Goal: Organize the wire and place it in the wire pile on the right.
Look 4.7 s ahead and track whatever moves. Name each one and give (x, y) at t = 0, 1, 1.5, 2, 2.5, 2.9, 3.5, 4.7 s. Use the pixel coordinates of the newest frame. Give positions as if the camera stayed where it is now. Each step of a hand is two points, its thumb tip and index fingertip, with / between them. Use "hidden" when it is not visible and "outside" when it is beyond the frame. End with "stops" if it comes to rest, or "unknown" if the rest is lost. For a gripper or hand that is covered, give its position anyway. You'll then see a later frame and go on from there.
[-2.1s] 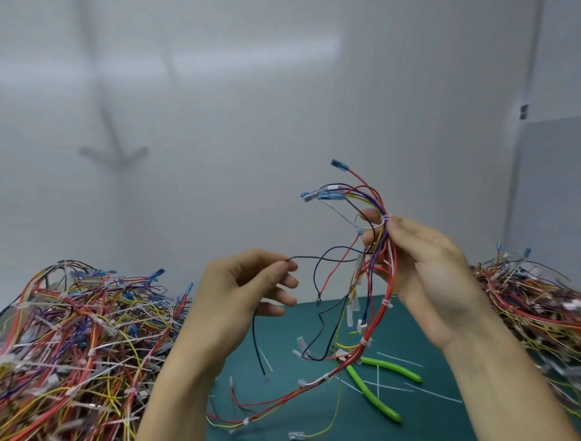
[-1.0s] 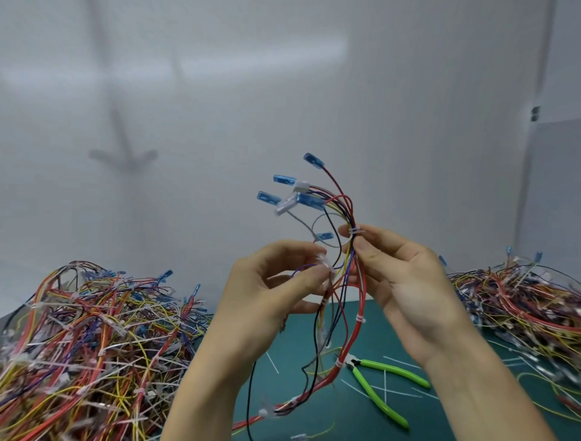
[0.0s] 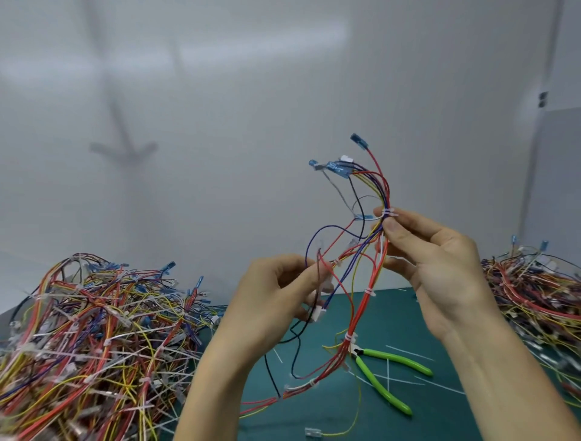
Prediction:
multicolored wire harness with blue connectors: (374, 277) (353, 273) (343, 278) (379, 258) (379, 258) (384, 253) (376, 245) (372, 260)
left hand: (330, 262)/(332, 279) (342, 269)/(324, 261) (314, 243)/(335, 236) (314, 300)/(314, 300) (325, 363)/(321, 346) (292, 311)/(297, 320) (274, 268)/(279, 264) (287, 245)/(289, 221)
right hand: (383, 222)/(378, 211) (350, 235)/(335, 243) (333, 256)/(324, 242) (392, 228)/(381, 223) (397, 226)/(387, 215) (417, 216)/(406, 205) (404, 218)/(399, 209) (384, 221)/(382, 211)

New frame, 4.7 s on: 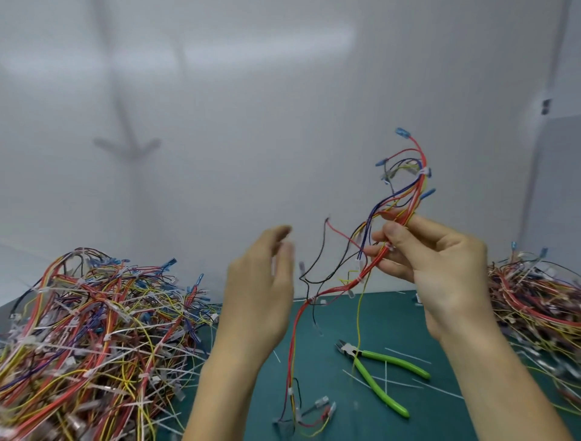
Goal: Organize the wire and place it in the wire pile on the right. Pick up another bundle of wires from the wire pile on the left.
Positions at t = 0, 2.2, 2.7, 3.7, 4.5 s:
multicolored wire harness with blue connectors: (374, 262) (466, 329) stops
multicolored wire harness with long white zip ties: hidden hidden hidden (229, 232) (337, 249)
left hand: (289, 245)/(292, 221) (304, 282)/(313, 281) (136, 261)/(111, 244) (252, 136)/(253, 146) (294, 154)/(303, 153)
right hand: (387, 224)/(385, 213) (331, 259)/(319, 257) (315, 272)/(304, 268) (316, 256)/(302, 264) (310, 289)/(318, 280)

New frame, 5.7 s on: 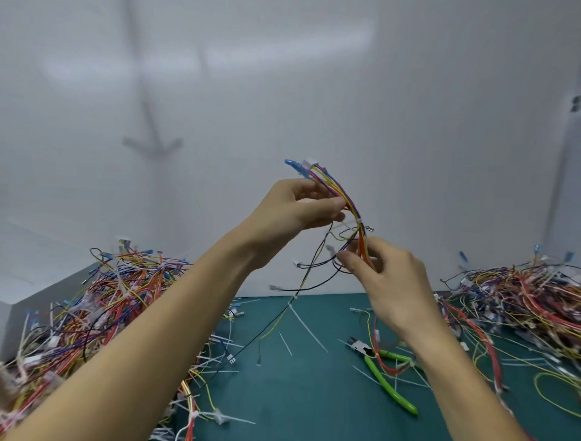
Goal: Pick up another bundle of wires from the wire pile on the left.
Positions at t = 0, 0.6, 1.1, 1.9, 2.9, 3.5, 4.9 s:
multicolored wire harness with long white zip ties: (365, 256) (401, 279) (382, 273) (347, 281) (387, 273) (387, 276) (320, 275)
left hand: (339, 205)/(346, 204) (333, 321)/(316, 341) (354, 258)/(355, 265) (336, 231)/(330, 214) (323, 239)/(327, 241) (323, 239)/(333, 236) (331, 245)/(325, 227)
right hand: (338, 246)/(340, 251) (408, 238)/(392, 232) (377, 227)/(367, 218) (323, 281)/(328, 242) (382, 221)/(382, 215) (385, 222)/(382, 215) (356, 224)/(339, 222)

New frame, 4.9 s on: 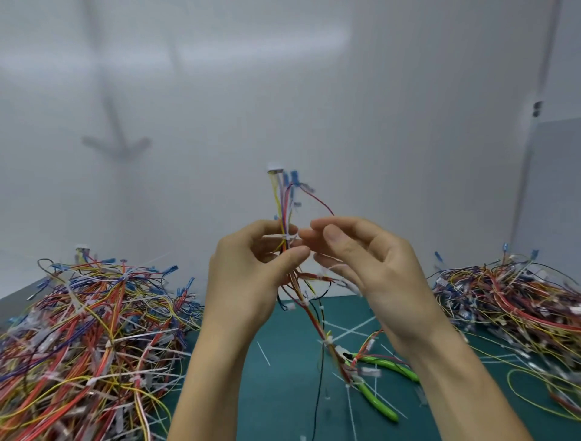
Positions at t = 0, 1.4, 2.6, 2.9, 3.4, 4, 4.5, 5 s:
multicolored wire harness with long white zip ties: (295, 282) (307, 277) (310, 278) (298, 275) (306, 263) (360, 248) (360, 245) (358, 244)
left hand: (306, 250)/(300, 231) (303, 247)/(304, 208) (306, 251)/(303, 215) (289, 241)/(278, 211) (302, 236)/(284, 208) (312, 261)/(296, 264) (319, 297)/(291, 276) (334, 281)/(285, 250)
right hand: (330, 228)/(313, 226) (326, 253)/(316, 268) (326, 252)/(325, 258) (320, 249)/(331, 252) (291, 263)/(299, 260) (369, 223)/(367, 226) (369, 223)/(362, 224) (367, 223)/(357, 224)

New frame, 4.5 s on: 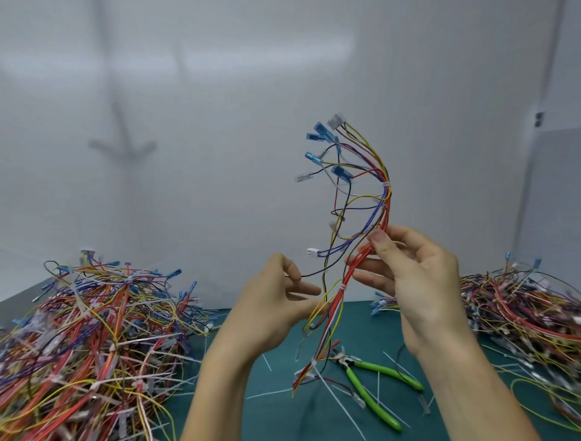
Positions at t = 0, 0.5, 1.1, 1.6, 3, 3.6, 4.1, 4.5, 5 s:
multicolored wire harness with long white zip ties: (365, 252) (363, 251) (369, 247) (368, 250) (333, 264) (309, 254) (325, 255) (355, 241) (359, 238)
left hand: (324, 304)/(296, 282) (338, 287)/(290, 256) (297, 264)/(260, 230) (292, 262)/(276, 237) (337, 287)/(345, 275) (319, 268)/(321, 256) (312, 256)/(328, 245) (306, 305)/(304, 326) (297, 277)/(309, 299)
right hand: (374, 230)/(368, 232) (373, 231)/(363, 231) (379, 228)/(370, 229) (377, 229)/(367, 229) (345, 249)/(341, 222) (348, 256)/(340, 251) (324, 266)/(318, 261) (350, 246)/(346, 237) (356, 245)/(349, 237)

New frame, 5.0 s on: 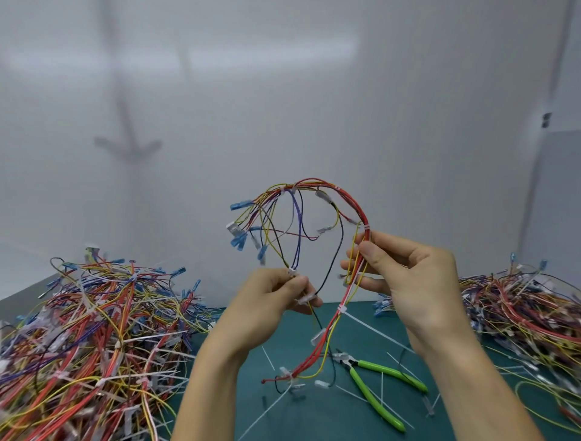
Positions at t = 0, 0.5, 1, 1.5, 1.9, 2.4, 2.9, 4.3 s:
multicolored wire harness with long white zip ties: (366, 238) (377, 236) (375, 235) (379, 236) (366, 238) (379, 235) (387, 230) (390, 229)
left hand: (302, 276)/(315, 299) (315, 294)/(323, 304) (266, 266)/(274, 273) (236, 245)/(242, 248) (241, 239)/(254, 241) (296, 251)/(303, 264) (267, 254)/(303, 232) (239, 245)/(256, 257)
right hand: (363, 245)/(356, 237) (372, 241)/(368, 230) (372, 241)/(365, 234) (375, 240)/(369, 234) (363, 246)/(356, 238) (375, 240)/(371, 230) (383, 235)/(380, 226) (387, 236)/(386, 225)

